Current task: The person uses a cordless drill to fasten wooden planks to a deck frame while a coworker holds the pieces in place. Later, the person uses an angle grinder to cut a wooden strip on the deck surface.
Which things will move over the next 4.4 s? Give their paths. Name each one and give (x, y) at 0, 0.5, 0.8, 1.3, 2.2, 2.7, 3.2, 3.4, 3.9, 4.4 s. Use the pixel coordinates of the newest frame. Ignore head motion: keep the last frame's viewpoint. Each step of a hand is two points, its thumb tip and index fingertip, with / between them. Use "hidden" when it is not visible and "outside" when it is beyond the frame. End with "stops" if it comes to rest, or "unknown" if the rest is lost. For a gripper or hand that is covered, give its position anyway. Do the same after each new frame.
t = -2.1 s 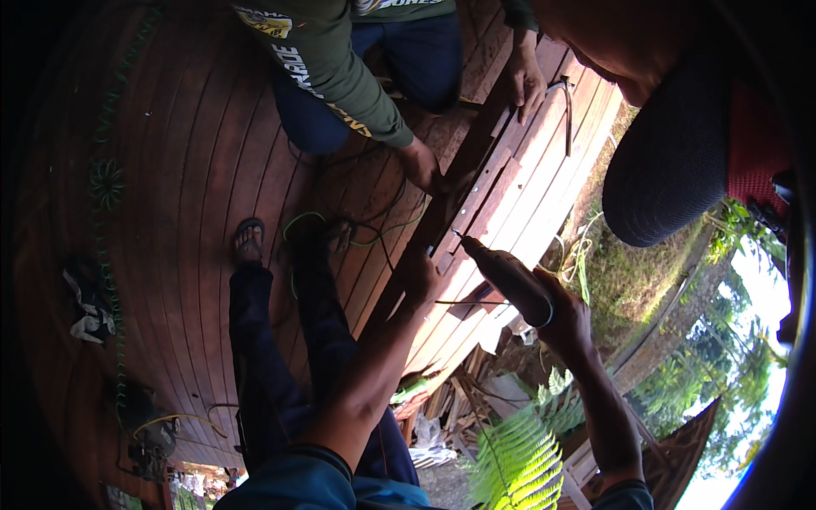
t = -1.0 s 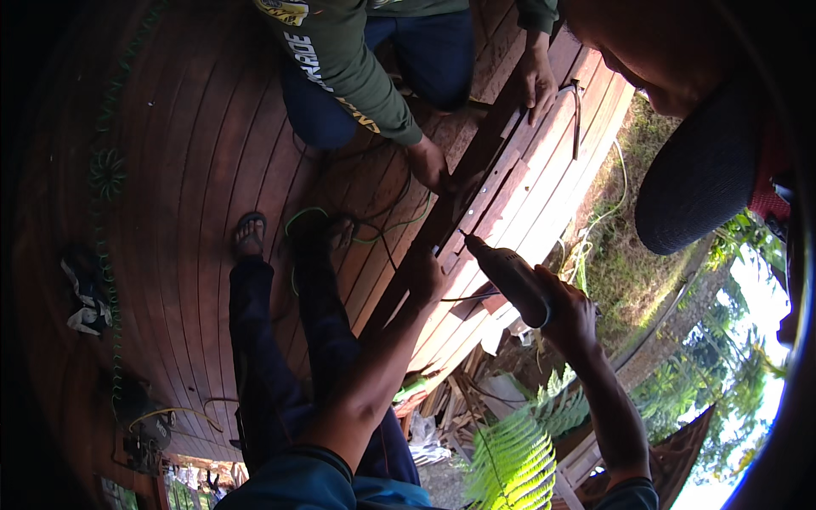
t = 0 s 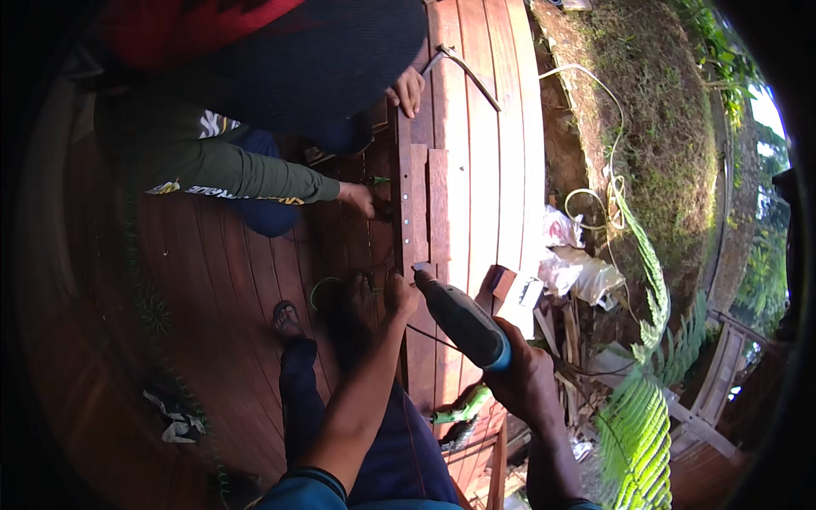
teal electric drill: (467, 325) (491, 431) (483, 436) (486, 419) (491, 334) (487, 278) (470, 215) (467, 213) (466, 193) (470, 183)
left hand: (419, 281)/(399, 273) (508, 296)/(508, 290) (504, 290)/(500, 287) (521, 294)/(518, 290) (411, 241)/(416, 242) (414, 205)/(422, 208) (409, 181)/(424, 178) (404, 179)/(420, 179) (426, 253)/(401, 256) (434, 250)/(421, 264)
right hand: (489, 365)/(495, 321) (486, 465)/(504, 440) (479, 469)/(491, 447) (485, 455)/(496, 436) (488, 382)/(487, 365) (498, 319)/(517, 270) (497, 255)/(498, 206) (498, 248)/(494, 200) (503, 214)/(486, 176) (514, 206)/(491, 165)

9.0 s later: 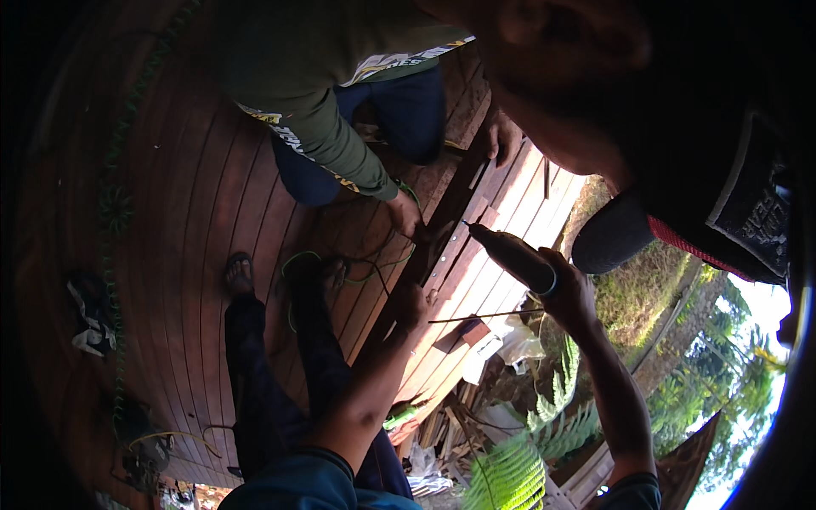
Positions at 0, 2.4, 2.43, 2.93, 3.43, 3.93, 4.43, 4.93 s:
teal electric drill: (518, 260) (348, 506) (355, 501) (409, 428) (407, 403) (390, 446) hidden hidden
left hand: (437, 292)/(417, 293) (204, 345)/(194, 318) (215, 352)/(205, 322) (168, 387)/(155, 365) (196, 415)/(178, 386) (262, 447)/(254, 425) (259, 488)/(266, 478) (273, 498)/(281, 490)
right hand: (540, 284)/(544, 255) (314, 486)/(320, 475) (321, 484)/(324, 473) (392, 410)/(385, 397) (386, 390)/(385, 383) (266, 466)/(268, 458) (198, 483)/(193, 476) outside/(235, 508)

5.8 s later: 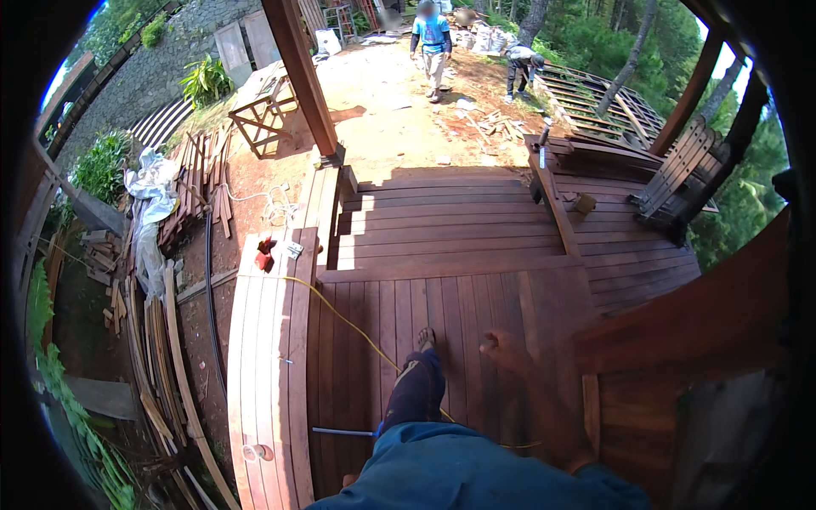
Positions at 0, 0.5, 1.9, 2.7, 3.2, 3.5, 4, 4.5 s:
left hand: (366, 462)/(359, 469) (343, 166)/(349, 170) (307, 84)/(295, 88) (301, 85)/(294, 93) (292, 129)/(293, 134) (290, 151)/(294, 153) (259, 155)/(257, 162) (247, 173)/(250, 174)
right hand: (483, 348)/(488, 334) (469, 222)/(475, 220) (411, 132)/(412, 131) (383, 123)/(387, 124) (337, 120)/(338, 120) (298, 131)/(297, 133) (266, 140)/(265, 143) (224, 150)/(224, 152)

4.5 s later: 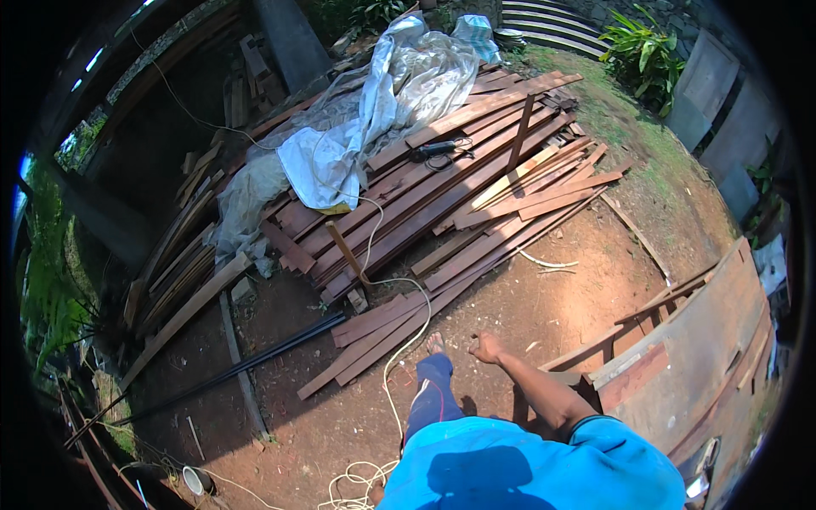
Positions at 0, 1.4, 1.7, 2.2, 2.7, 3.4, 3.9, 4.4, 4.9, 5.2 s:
angle grinder with black cord: (435, 149) (429, 154) (441, 178) (397, 422) outside hidden hidden hidden hidden hidden
thin metal stick tool: hidden hidden hidden (439, 279) (352, 412) hidden hidden hidden hidden hidden
left hand: (393, 466)/(393, 471) (482, 293)/(487, 305) (470, 240)/(474, 236) (446, 483)/(368, 475) unknown
right hand: (468, 352)/(472, 338) (446, 169)/(448, 164) (473, 197)/(471, 209) (451, 258)/(445, 268) (340, 398)/(329, 412) outside unknown

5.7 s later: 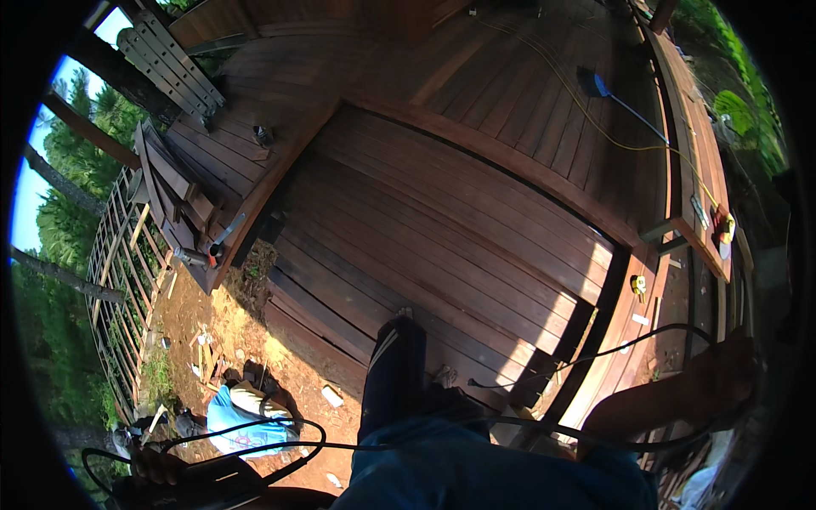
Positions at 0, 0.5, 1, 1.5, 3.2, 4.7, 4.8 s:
angle grinder with black cord: (198, 487) (245, 70) outside outside hidden outside outside
left hand: outside/(138, 496) (174, 54)/(211, 24) outside outside unknown

